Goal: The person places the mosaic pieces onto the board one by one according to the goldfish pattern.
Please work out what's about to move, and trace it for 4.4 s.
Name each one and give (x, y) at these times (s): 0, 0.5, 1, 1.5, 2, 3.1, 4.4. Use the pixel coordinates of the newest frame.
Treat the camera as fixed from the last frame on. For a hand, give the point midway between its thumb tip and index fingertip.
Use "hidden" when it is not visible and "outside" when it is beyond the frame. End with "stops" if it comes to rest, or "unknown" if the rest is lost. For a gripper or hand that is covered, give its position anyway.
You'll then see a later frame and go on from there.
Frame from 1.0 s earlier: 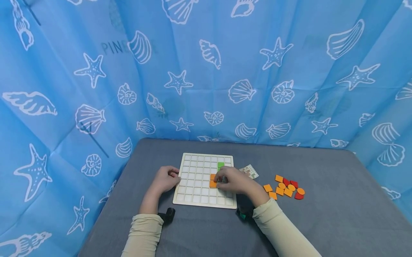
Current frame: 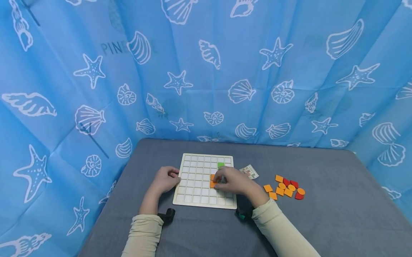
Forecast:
orange square tile: (268, 188) (268, 188) (268, 189) (268, 188) (264, 188) (215, 192) (213, 192)
right hand: (218, 185) (251, 180) (273, 189) (268, 189) (268, 189) (218, 193) (219, 194)

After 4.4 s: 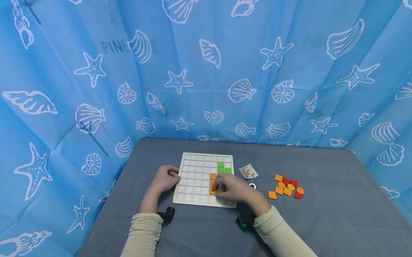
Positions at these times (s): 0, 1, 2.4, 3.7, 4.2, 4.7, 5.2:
red quarter-circle tile: (298, 196) (298, 196) (298, 197) (264, 187) (229, 187) (221, 191) (221, 191)
right hand: (218, 193) (247, 186) (305, 199) (267, 189) (233, 189) (224, 193) (223, 193)

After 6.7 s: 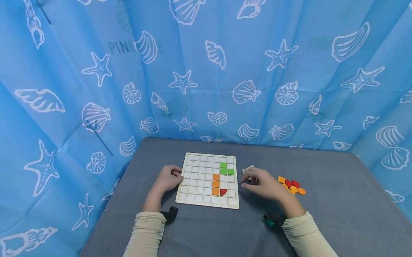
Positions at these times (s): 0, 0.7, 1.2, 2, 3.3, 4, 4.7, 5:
orange square tile: (276, 196) (276, 196) (275, 196) (261, 187) (209, 176) stops
right hand: (246, 185) (281, 195) (280, 198) (266, 188) (213, 177) (212, 178) (225, 172) (249, 171)

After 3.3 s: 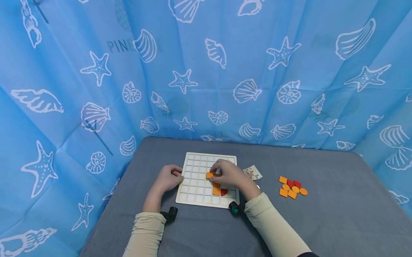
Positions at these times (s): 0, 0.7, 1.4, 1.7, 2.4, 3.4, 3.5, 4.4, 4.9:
orange square tile: (283, 180) (283, 180) (283, 180) (283, 180) (283, 180) (283, 180) (283, 179) (269, 175) (236, 173)
right hand: (214, 177) (213, 178) (226, 172) (250, 172) (294, 180) (286, 182) (286, 181) (269, 175) (237, 175)

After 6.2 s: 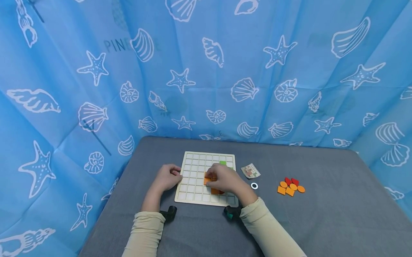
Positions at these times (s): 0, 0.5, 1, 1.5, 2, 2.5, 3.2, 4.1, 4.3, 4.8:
orange square tile: (281, 191) (281, 191) (281, 191) (281, 191) (281, 191) (281, 190) (279, 192) (270, 188) (259, 183) (229, 179)
right hand: (210, 182) (210, 184) (216, 179) (253, 176) (280, 188) (284, 191) (281, 195) (272, 189) (262, 184) (231, 181)

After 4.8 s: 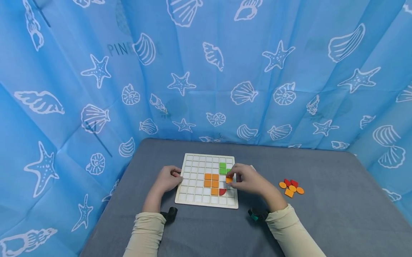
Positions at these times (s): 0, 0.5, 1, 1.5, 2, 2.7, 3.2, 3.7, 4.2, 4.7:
orange square tile: (229, 181) (211, 187) (207, 190) stops
right hand: (231, 182) (213, 189) (209, 193) (209, 194) (209, 193) (231, 182) (281, 180) (300, 182) (297, 181) (296, 182)

